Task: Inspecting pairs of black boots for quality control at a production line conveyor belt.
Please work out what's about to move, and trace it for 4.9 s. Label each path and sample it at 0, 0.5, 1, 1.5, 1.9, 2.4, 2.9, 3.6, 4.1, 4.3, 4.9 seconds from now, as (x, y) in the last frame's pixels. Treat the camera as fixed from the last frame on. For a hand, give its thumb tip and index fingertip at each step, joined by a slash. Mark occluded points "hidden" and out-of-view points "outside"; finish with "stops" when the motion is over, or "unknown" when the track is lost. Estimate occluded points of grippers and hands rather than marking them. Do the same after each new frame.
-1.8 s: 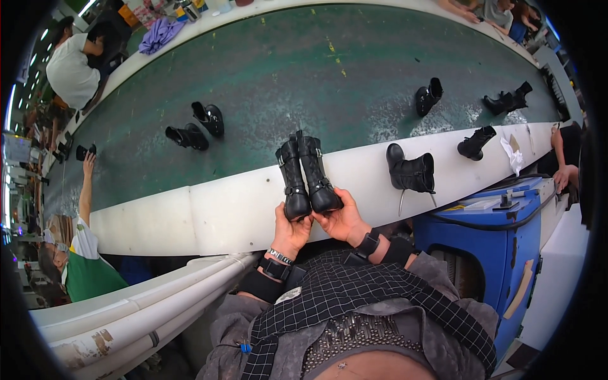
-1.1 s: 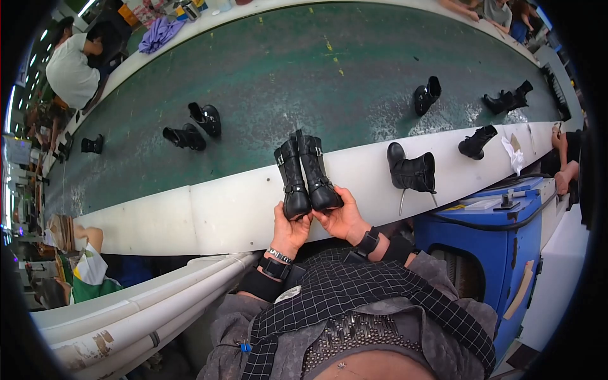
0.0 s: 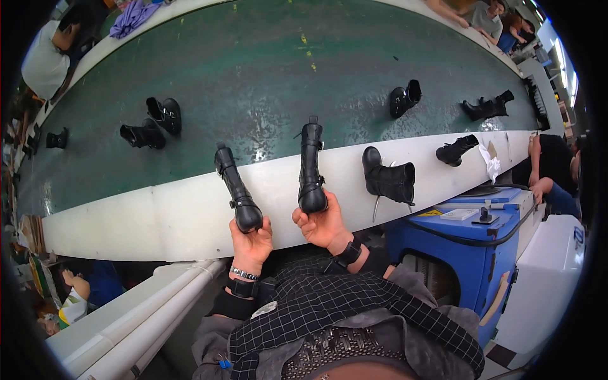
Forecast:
black buckled boot: (238, 190) (245, 192) (266, 178) (271, 172) (270, 182) (274, 191) (273, 194) (264, 180) (275, 210) (276, 206) (277, 186)
black buckled boot: (312, 169) (308, 171) (300, 170) (311, 161) (310, 172) (301, 183) (300, 186) (292, 175) (299, 206) (296, 206) (292, 181)
left hand: (236, 213)/(252, 213) (241, 213)/(259, 214) (257, 204)/(278, 224) (288, 207)/(266, 188) (285, 220)/(279, 200) (289, 231)/(283, 211) (288, 233)/(282, 212) (287, 222)/(275, 192) (282, 225)/(269, 191) (291, 225)/(271, 192) (284, 203)/(277, 178)
right hand: (325, 187)/(303, 200) (323, 189)/(301, 203) (321, 186)/(305, 215) (304, 202)/(312, 187) (307, 215)/(312, 201) (302, 228)/(307, 213) (302, 231)/(304, 214) (298, 224)/(299, 200) (298, 229)/(298, 186) (292, 247)/(300, 187) (289, 201)/(298, 164)

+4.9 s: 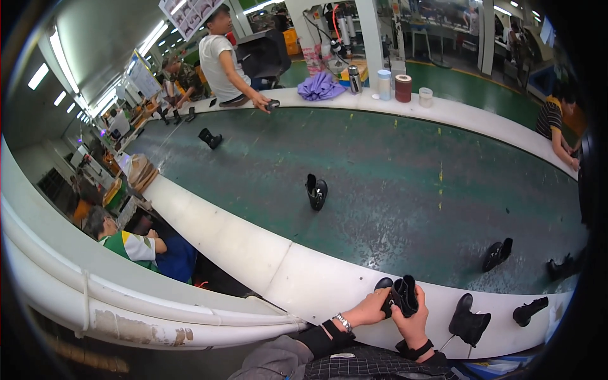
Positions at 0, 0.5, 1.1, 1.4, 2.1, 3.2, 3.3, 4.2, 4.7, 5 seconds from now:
black buckled boot: (391, 294) (397, 278) (380, 217) (381, 214) (367, 215) stops
black buckled boot: (407, 295) (408, 267) (395, 217) (398, 216) (390, 212) stops
black buckled boot: (272, 104) (272, 104) (272, 104) (272, 104) (350, 130) (454, 214) (463, 244) outside hidden outside
left hand: (385, 309)/(390, 288) (382, 223)/(384, 218) (315, 179)/(314, 177) (347, 171)/(332, 167) (336, 166)/(328, 146) (400, 245)/(419, 215) (406, 264)/(430, 236) (444, 299)/(465, 283) (425, 296)/(439, 290) (424, 309)/(437, 303)
right hand: (394, 308)/(414, 285) (417, 251)/(416, 249) (397, 227)/(403, 219) (394, 237)/(410, 222) (407, 288)/(416, 276) (433, 286)/(441, 270) (442, 296)/(448, 272) (425, 335)/(441, 316) (420, 348)/(431, 328) (418, 359)/(425, 339)

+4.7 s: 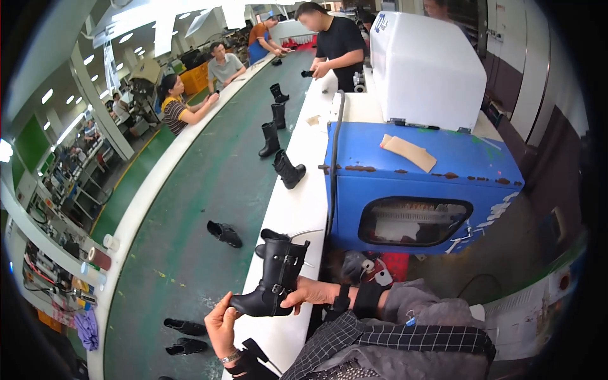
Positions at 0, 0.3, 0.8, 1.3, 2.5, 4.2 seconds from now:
black buckled boot: (274, 278) (268, 292) (254, 301) (217, 318) (211, 311) (317, 173)
left hand: (232, 308)/(230, 294) (246, 306)/(243, 293) (233, 305)/(228, 291) (194, 324)/(188, 311) (197, 332)/(192, 321) (232, 305)/(232, 301)
right hand: (284, 303)/(271, 293) (302, 299)/(286, 295) (285, 273)/(266, 287) (240, 303)/(231, 311) (230, 304)/(231, 317) (313, 183)/(323, 180)

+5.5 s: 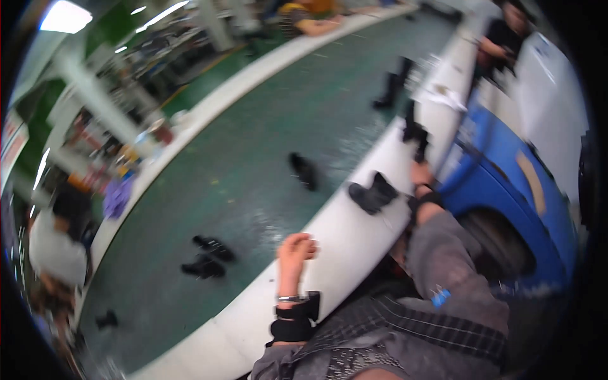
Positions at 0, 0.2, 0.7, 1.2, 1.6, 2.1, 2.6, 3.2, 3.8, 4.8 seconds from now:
black buckled boot: (303, 171) (303, 171) (303, 171) (303, 171) (302, 175) (278, 264) (299, 272) (292, 299) (294, 298) (285, 268)
black buckled boot: (372, 194) (372, 194) (372, 194) (372, 194) (372, 194) (372, 194) (371, 197) (351, 224) (338, 244) (323, 266)
left hand: (306, 240)/(309, 236) (289, 240)/(292, 236) (282, 246)/(283, 243) (270, 244)/(274, 241) (273, 244)/(276, 242) (250, 246)/(282, 240) (281, 248)/(315, 245) (271, 277)/(302, 266) (278, 276)/(309, 262) (278, 257)/(257, 249)
right hand: (414, 162)/(421, 163) (415, 159)/(425, 164) (414, 195)/(421, 193) (290, 196)/(310, 173) (301, 180)/(304, 173) (317, 287)/(297, 275) (371, 217)/(375, 200) (363, 228)/(347, 222) (359, 232)/(336, 239) (332, 268)/(320, 271)

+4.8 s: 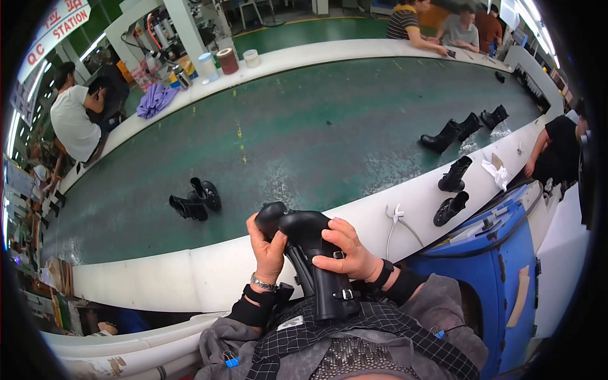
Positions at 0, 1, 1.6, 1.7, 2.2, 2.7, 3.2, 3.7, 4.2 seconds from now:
black buckled boot: (288, 245) (276, 234) (286, 233) (285, 232) (281, 235) (273, 239) (278, 240) (272, 244) (269, 244)
black buckled boot: (322, 261) (309, 244) (317, 242) (313, 241) (312, 229) (298, 233) (332, 223) (348, 214) (351, 219)
left hand: (283, 230)/(268, 212) (276, 219)/(249, 204) (285, 217)/(266, 195) (284, 217)/(263, 190) (278, 215)/(260, 185) (267, 216)/(253, 191) (272, 208)/(280, 199) (274, 214)/(293, 214) (275, 216)/(295, 213)
right hand: (324, 264)/(314, 262) (321, 236)/(320, 209) (323, 240)/(325, 211) (319, 241)/(323, 215) (311, 239)/(317, 221) (331, 242)/(313, 208) (345, 224)/(323, 203) (367, 211)/(337, 202) (364, 210)/(329, 209)

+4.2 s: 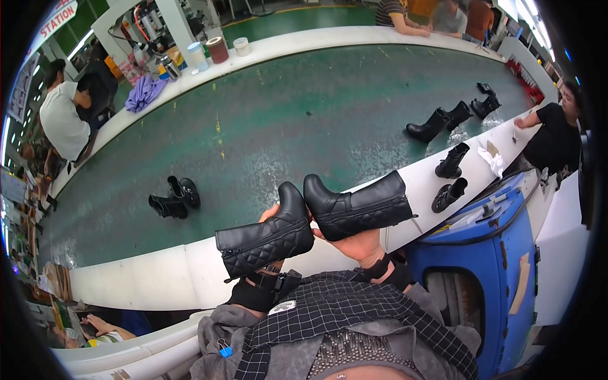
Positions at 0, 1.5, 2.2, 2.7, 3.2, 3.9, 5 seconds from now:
black buckled boot: (268, 236) (287, 186) (286, 188) (286, 189) (285, 188) (267, 223) (258, 179)
black buckled boot: (356, 207) (337, 177) (333, 182) (331, 183) (330, 182) (307, 226) (265, 186)
right hand: (365, 197)/(329, 197) (355, 194)/(342, 190) (347, 200)/(336, 198) (345, 201)/(335, 199) (343, 201)/(335, 196) (331, 201)/(305, 201) (314, 181)/(310, 178)

